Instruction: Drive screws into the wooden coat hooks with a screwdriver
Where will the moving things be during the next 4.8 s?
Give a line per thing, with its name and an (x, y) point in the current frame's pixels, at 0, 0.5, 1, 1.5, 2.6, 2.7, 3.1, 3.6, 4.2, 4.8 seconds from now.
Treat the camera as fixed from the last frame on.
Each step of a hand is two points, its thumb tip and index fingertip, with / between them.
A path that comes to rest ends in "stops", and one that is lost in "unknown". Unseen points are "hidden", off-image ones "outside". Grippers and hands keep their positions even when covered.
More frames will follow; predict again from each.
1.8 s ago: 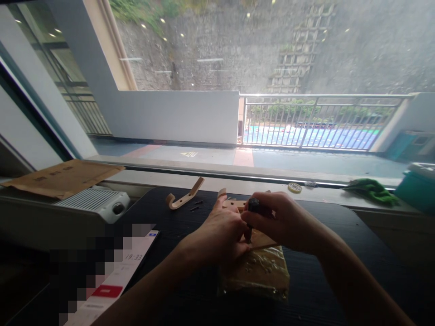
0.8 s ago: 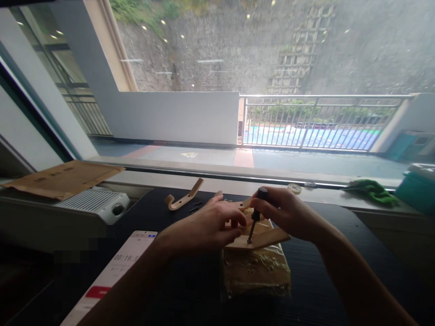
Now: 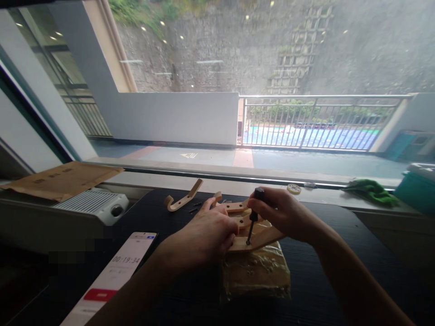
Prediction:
left hand: (233, 234)/(234, 248) (236, 234)/(233, 248) (249, 244)/(245, 250) (251, 242)/(245, 248) (246, 240)/(243, 246) (246, 240)/(243, 247) (244, 239)/(243, 247) (245, 238)/(244, 247) (250, 245)/(243, 251) (249, 244)/(244, 249)
right hand: (249, 204)/(249, 211) (248, 203)/(251, 212) (246, 208)/(247, 215) (246, 209)/(244, 206) (242, 202)/(250, 208) (244, 204)/(247, 204) stops

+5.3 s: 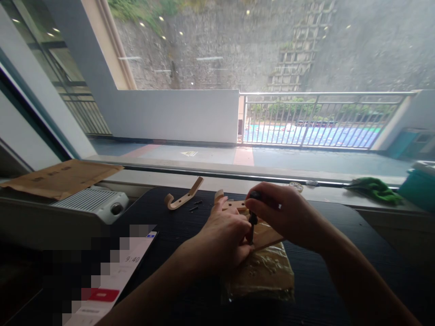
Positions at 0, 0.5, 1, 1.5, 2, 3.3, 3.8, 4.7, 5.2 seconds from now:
right hand: (248, 203)/(250, 208) (249, 202)/(250, 202) (248, 202)/(250, 203) (250, 199)/(257, 204) (250, 200)/(258, 204) (249, 201)/(257, 205) (250, 203)/(256, 208) (249, 204)/(256, 206) (250, 201)/(260, 206)

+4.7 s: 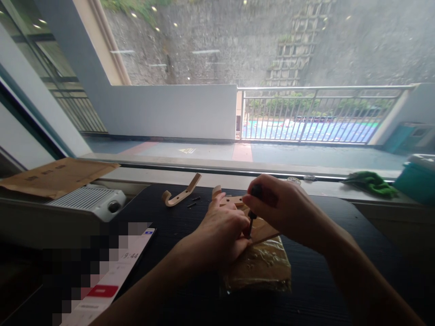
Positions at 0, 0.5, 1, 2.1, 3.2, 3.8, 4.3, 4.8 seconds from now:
right hand: (246, 199)/(253, 201) (247, 196)/(257, 201) (247, 195)/(261, 203) (251, 195)/(258, 196) (251, 199)/(255, 200) (249, 202)/(252, 201) (250, 198)/(258, 202) (251, 194)/(262, 201)

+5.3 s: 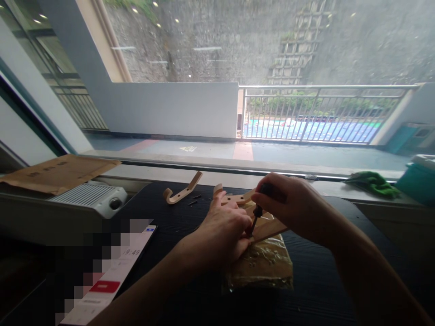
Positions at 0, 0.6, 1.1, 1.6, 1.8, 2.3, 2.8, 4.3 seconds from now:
right hand: (253, 197)/(259, 201) (269, 217)/(265, 226) (266, 210)/(265, 215) (258, 209)/(259, 211) (256, 210)/(263, 217) (253, 210)/(264, 217) stops

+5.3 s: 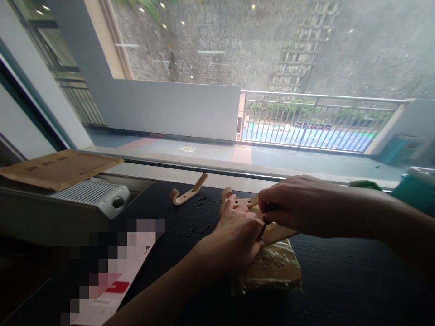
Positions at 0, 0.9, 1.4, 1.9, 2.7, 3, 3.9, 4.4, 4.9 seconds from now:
left hand: (262, 240)/(257, 243) (262, 238)/(263, 237) (257, 238)/(262, 245) stops
right hand: (269, 214)/(275, 222) (281, 216)/(283, 222) (278, 214)/(274, 218) (271, 218)/(273, 222) (273, 216)/(272, 218) (274, 214)/(272, 219) (276, 212)/(273, 214) (274, 215)/(275, 218) (266, 212)/(266, 214)

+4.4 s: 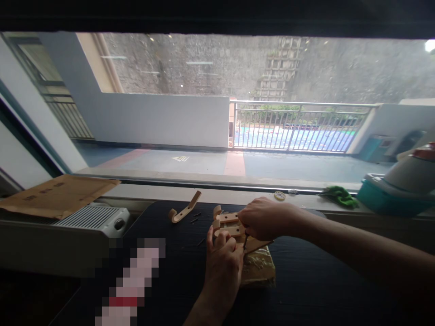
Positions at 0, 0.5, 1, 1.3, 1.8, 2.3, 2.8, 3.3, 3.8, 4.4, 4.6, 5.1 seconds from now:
black-handled screwdriver: (246, 234) (245, 234) (246, 234) (246, 235) (247, 237) (247, 236) (248, 236) (247, 232) (247, 233) (246, 232) (260, 225) (257, 266)
left hand: (240, 250)/(246, 253) (242, 249)/(247, 252) (242, 249)/(247, 252) (242, 250)/(246, 252) (243, 250)/(245, 254) (243, 252)/(246, 254) (242, 251)/(245, 255) (242, 250)/(246, 253) (241, 251)/(246, 255) (239, 251)/(247, 252) (219, 252)/(219, 232) (240, 276)/(236, 253)
right hand: (251, 230)/(253, 232) (245, 229)/(246, 230) (249, 229)/(248, 232) (250, 231)/(249, 231) (249, 229)/(251, 231) (243, 236)/(245, 229) (252, 233)/(247, 235) (251, 233)/(248, 235) (249, 229)/(248, 229) (248, 228)/(249, 230) (263, 228)/(261, 232) (270, 276)/(260, 266)

